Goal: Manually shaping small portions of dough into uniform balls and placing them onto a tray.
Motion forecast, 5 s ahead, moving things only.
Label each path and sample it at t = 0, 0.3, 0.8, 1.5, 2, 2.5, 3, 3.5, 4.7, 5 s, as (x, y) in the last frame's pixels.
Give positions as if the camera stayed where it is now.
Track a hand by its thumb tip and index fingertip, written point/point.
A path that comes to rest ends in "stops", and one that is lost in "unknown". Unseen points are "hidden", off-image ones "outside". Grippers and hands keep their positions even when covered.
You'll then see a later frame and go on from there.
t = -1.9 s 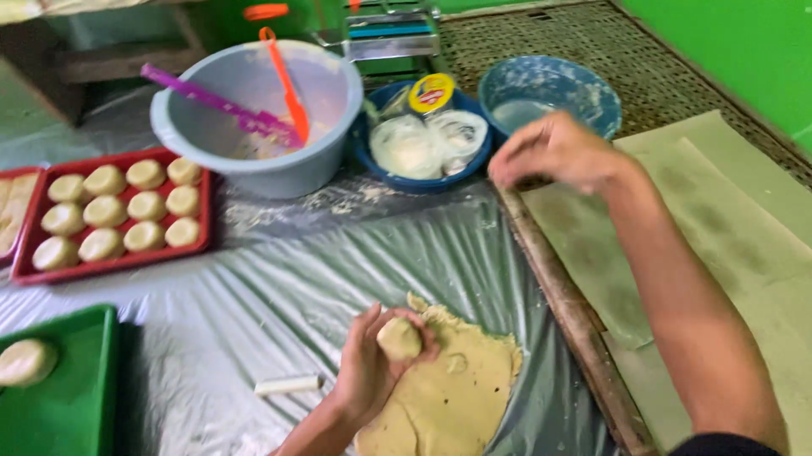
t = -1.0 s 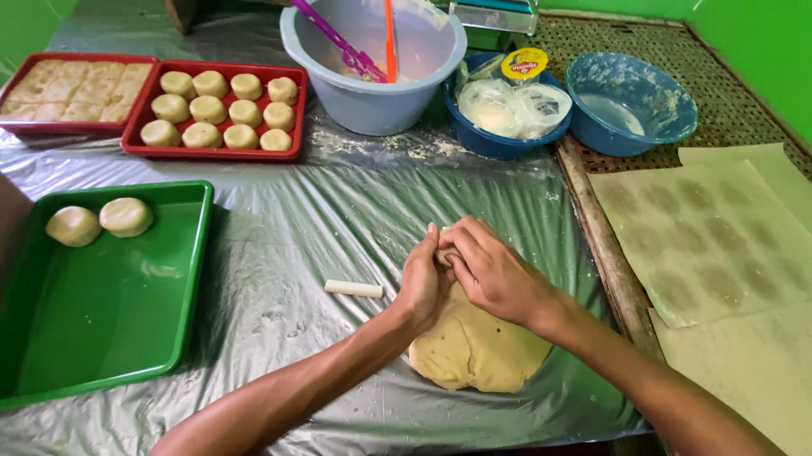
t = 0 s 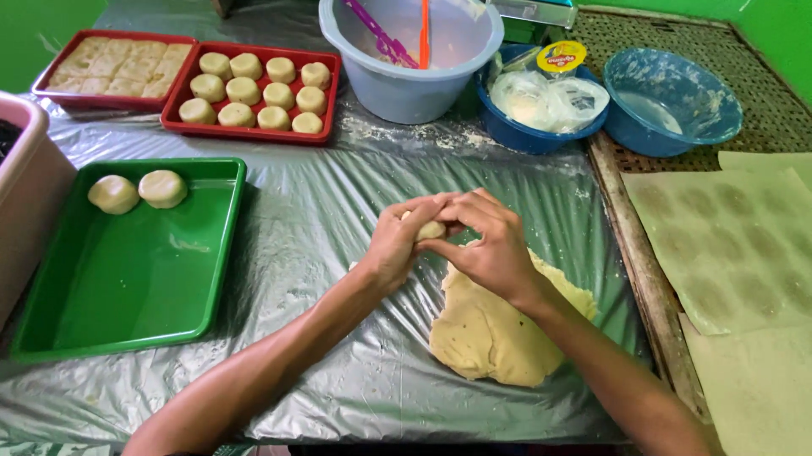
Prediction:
small dough ball: (426, 228) (406, 227) (438, 233) (493, 242) (423, 245) (400, 227) (452, 235) (511, 245) (427, 243) (405, 232)
left hand: (447, 192)/(456, 203) (404, 179)/(419, 224) (388, 178)/(446, 200) (409, 197)/(460, 213) (430, 206)/(454, 203) (431, 198)/(422, 246) (396, 199)/(469, 222) (409, 203)/(454, 207) (456, 234)/(460, 249) (441, 229)/(429, 253)
right hand: (416, 243)/(433, 222) (409, 241)/(412, 240) (413, 239)/(404, 222) (502, 196)/(483, 245) (427, 255)/(418, 225) (447, 237)/(442, 207) (423, 251)/(427, 224) (492, 210)/(485, 257) (437, 252)/(443, 184) (447, 259)/(453, 183)

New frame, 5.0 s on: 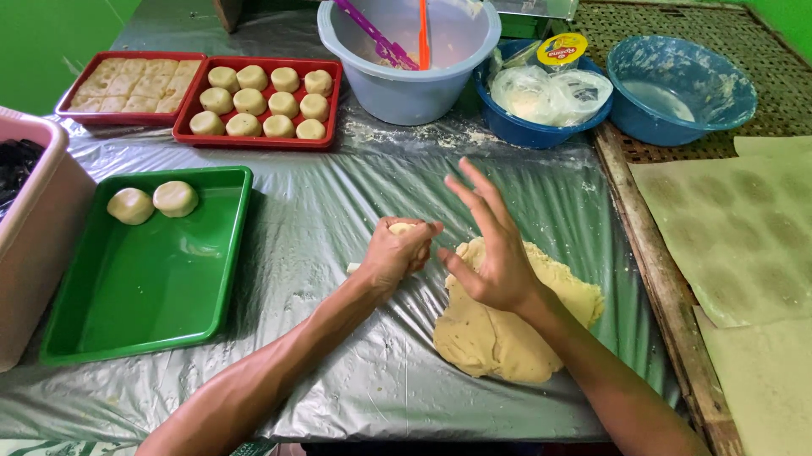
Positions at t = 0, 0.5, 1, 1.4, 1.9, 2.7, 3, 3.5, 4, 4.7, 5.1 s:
small dough ball: (402, 232) (438, 250) (501, 246) (473, 241) (497, 236) (483, 236) (451, 235) (486, 248) (493, 255) (472, 244) (476, 244)
left hand: (438, 227)/(427, 251) (392, 198)/(461, 222) (423, 210)/(470, 235) (414, 209)/(451, 221) (412, 205)/(445, 212) (414, 207)/(443, 212) (408, 204)/(434, 204) (410, 208)/(440, 209) (413, 206)/(439, 208) (407, 205)/(433, 202) (407, 207)/(432, 206)
right hand: (441, 257)/(445, 181) (416, 260)/(415, 213) (471, 227)/(464, 235) (481, 224)/(457, 235) (530, 176)/(467, 219) (489, 204)/(463, 218) (458, 221)/(435, 198) (472, 206)/(470, 244) (484, 192)/(491, 248) (474, 199)/(452, 228) (472, 219)/(446, 226)

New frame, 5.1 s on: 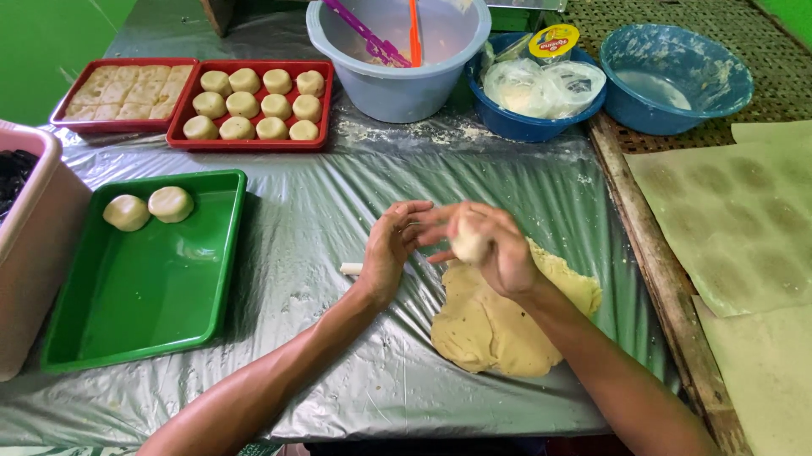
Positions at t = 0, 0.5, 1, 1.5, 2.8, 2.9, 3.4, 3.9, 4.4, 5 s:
small dough ball: (469, 241) (456, 225) (452, 225) (453, 228) (435, 255) (442, 254) (406, 306) (440, 325) (443, 316) (427, 345)
left hand: (401, 206)/(426, 204) (397, 204)/(433, 200) (398, 203)/(434, 201) (399, 204)/(435, 201) (396, 183)/(448, 167) (403, 199)/(454, 178) (362, 262)/(375, 190) (412, 322)/(401, 233) (394, 311)/(404, 233) (366, 331)/(373, 215)
right hand: (464, 216)/(440, 223) (448, 213)/(436, 201) (431, 242)/(428, 202) (443, 228)/(428, 209) (423, 260)/(406, 202) (435, 249)/(421, 167) (417, 327)/(384, 202) (475, 280)/(436, 189) (460, 281)/(426, 193) (459, 318)/(426, 238)

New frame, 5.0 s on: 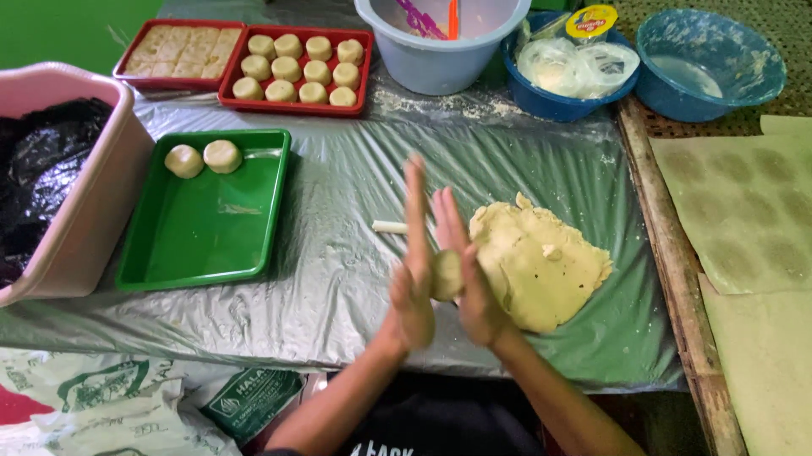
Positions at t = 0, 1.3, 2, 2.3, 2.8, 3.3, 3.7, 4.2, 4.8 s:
small dough ball: (445, 275) (470, 268) (446, 269) (470, 255) (433, 239) (454, 210) (467, 203) (456, 207) (459, 210)
left hand: (397, 249)/(405, 158) (420, 260)/(438, 196) (407, 219)/(421, 169) (479, 249)/(458, 199) (423, 198)/(440, 185) (466, 211)/(458, 185) (468, 206)/(451, 170) (457, 205)/(443, 163) (459, 209)/(439, 164)
right hand: (476, 251)/(450, 187) (495, 220)/(469, 162) (470, 285)/(447, 190) (497, 210)/(472, 156) (427, 272)/(434, 212) (440, 234)/(455, 177) (439, 209)/(449, 193) (435, 219)/(437, 190) (437, 220)/(435, 197)

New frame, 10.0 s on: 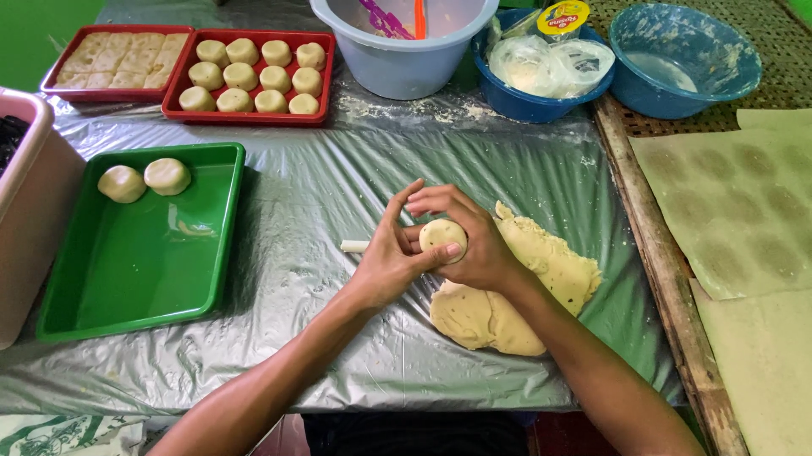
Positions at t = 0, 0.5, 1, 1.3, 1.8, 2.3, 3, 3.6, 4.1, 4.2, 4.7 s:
small dough ball: (443, 241) (432, 234) (428, 215) (411, 211) (424, 219) (437, 230) (439, 233) (435, 237) (438, 235) (433, 232) (430, 229)
left hand: (450, 246)/(417, 182) (434, 225)/(416, 186) (451, 237)/(424, 195) (422, 204)/(426, 202) (435, 220)/(432, 212) (451, 241)/(440, 217) (451, 245)/(445, 225) (440, 231)/(440, 227) (447, 237)/(442, 223) (444, 233)/(439, 220) (439, 230)/(422, 204)
right hand: (416, 253)/(411, 219) (410, 259)/(411, 211) (429, 227)/(423, 191) (409, 241)/(421, 181) (416, 239)/(418, 195) (414, 242)/(413, 212) (414, 245)/(413, 211) (409, 255)/(403, 209) (412, 254)/(409, 211) stops

